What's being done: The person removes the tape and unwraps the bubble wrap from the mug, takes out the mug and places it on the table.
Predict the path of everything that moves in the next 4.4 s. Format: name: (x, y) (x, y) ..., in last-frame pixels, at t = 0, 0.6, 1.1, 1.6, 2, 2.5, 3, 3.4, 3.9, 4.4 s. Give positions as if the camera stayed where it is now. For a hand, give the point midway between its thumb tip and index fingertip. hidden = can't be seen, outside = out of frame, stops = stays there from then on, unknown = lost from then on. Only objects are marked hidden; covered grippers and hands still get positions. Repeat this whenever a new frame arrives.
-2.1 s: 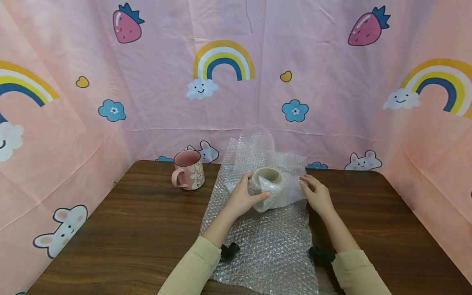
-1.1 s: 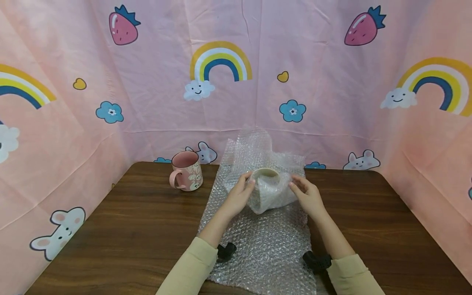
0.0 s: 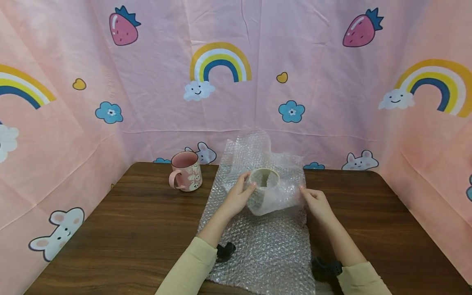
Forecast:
clear bubble wrap sheet: (269, 188) (269, 191) (269, 193) (267, 197) (265, 203) (263, 207) (261, 209) stops
left hand: (245, 176) (245, 176) (242, 174) (231, 172) (229, 178) (227, 194) (225, 212) (223, 216) (220, 225) (220, 228)
right hand: (295, 195) (292, 198) (294, 201) (291, 208) (285, 213) (284, 219) (286, 228) (286, 232) (287, 234) (287, 237)

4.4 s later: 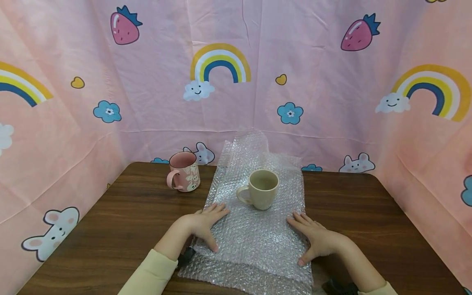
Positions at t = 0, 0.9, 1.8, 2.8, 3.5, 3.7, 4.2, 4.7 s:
left hand: (218, 228) (219, 231) (227, 207) (230, 184) (235, 190) (237, 191) (236, 195) (239, 197)

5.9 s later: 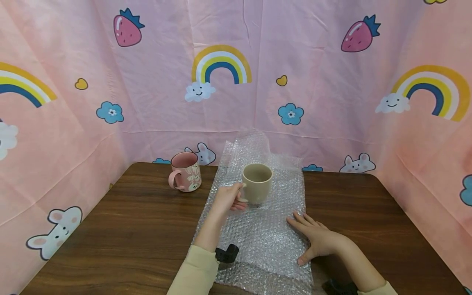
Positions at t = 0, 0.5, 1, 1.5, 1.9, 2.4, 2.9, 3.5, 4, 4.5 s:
beige ceramic mug: (257, 184) (252, 178) (244, 175) (233, 173) (223, 173) (211, 176) (200, 182) (193, 193) (187, 196) (182, 200)
left hand: (234, 191) (228, 186) (221, 183) (210, 182) (200, 182) (187, 186) (174, 192) (162, 200) (156, 203) (151, 206)

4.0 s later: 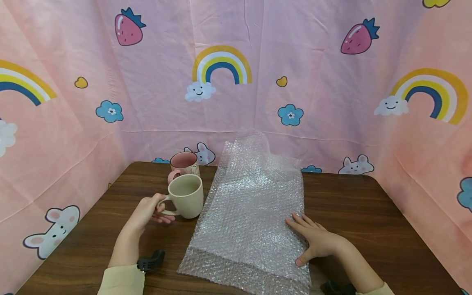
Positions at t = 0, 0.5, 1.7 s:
beige ceramic mug: (187, 196) (182, 199) (176, 201)
left hand: (155, 203) (150, 206) (148, 211)

